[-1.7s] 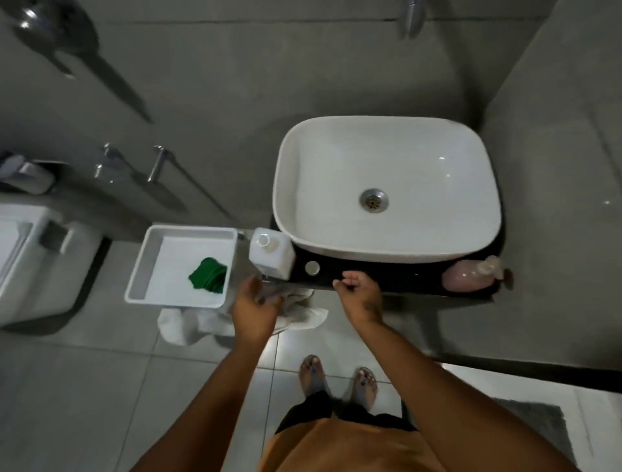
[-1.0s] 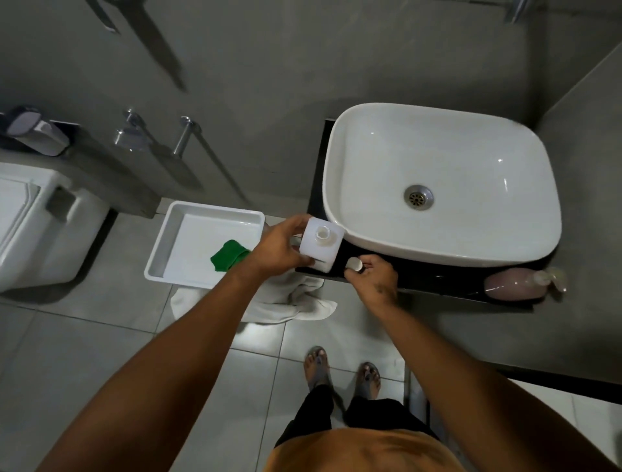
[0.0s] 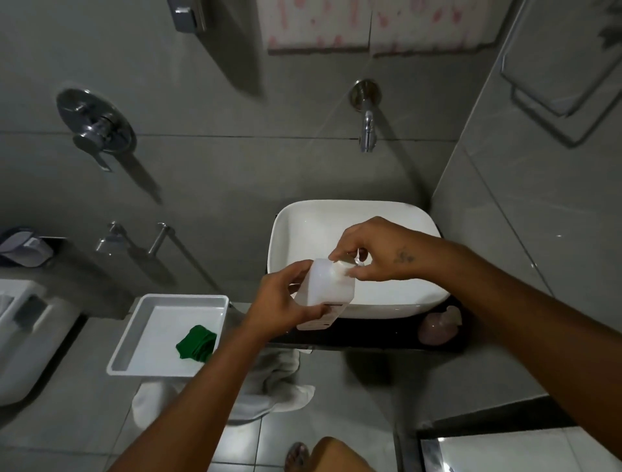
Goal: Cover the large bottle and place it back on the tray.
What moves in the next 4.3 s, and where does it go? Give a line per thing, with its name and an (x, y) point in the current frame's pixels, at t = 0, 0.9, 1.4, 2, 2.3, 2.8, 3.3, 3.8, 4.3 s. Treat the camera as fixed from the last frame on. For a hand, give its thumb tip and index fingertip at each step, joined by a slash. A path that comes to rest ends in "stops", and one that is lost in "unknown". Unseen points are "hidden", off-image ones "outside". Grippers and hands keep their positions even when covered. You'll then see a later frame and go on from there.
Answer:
large translucent white bottle: (326, 292) (322, 281) (322, 276) (329, 279) (338, 281) (335, 281) (195, 301) (117, 335) (121, 336)
small white bottle cap: (342, 271) (336, 256) (332, 248) (340, 249) (351, 251) (330, 251) (187, 282) (108, 323) (113, 329)
left hand: (330, 310)/(319, 265) (326, 296)/(311, 255) (327, 289)/(311, 251) (333, 294)/(317, 254) (345, 296)/(325, 255) (338, 297)/(314, 257) (199, 312)/(178, 283) (122, 346)/(112, 326) (128, 350)/(116, 333)
right hand: (351, 271)/(329, 262) (318, 253)/(353, 250) (323, 253)/(343, 243) (328, 256)/(353, 249) (336, 256)/(348, 239) (351, 242)/(348, 262) (216, 283)/(210, 285) (138, 325)/(138, 322) (142, 330)/(141, 326)

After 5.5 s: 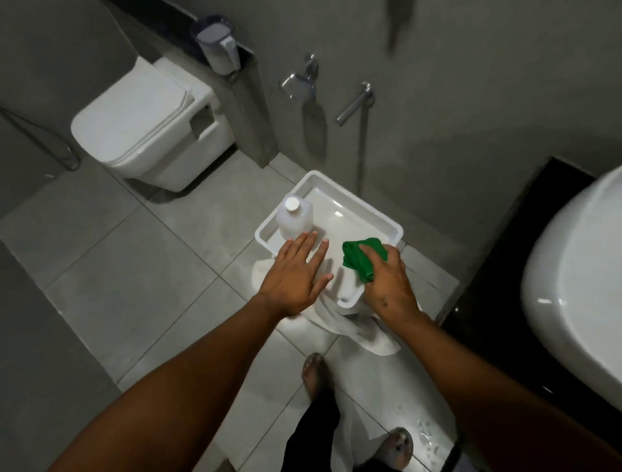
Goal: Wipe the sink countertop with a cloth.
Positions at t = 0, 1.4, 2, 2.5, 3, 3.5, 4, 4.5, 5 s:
green cloth: (363, 257) outside (602, 451) (586, 432) (488, 335) (445, 320) (535, 400) outside (573, 418)
left hand: (331, 271)/(324, 238) (603, 342)/(604, 301) outside/(609, 300) (614, 319)/(617, 276) (592, 298)/outside (589, 294)/outside (594, 298)/outside (603, 317)/(618, 279) outside
right hand: (371, 282)/(364, 244) outside outside (580, 461)/(610, 433) (476, 359)/(498, 325) (452, 346)/(457, 310) (535, 431)/(553, 396) outside (571, 446)/(598, 417)

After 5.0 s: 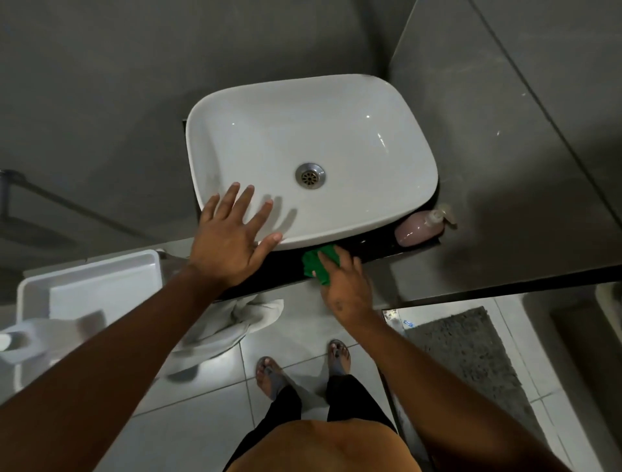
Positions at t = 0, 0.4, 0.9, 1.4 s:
green cloth: (320, 264) (272, 271) (168, 290) (119, 310)
left hand: (274, 232)/(266, 202) (245, 229)/(248, 201) (113, 321)/(87, 306) (123, 355)/(104, 347)
right hand: (324, 281)/(322, 253) (276, 291)/(275, 259) (165, 311)/(164, 282) (124, 328)/(116, 303)

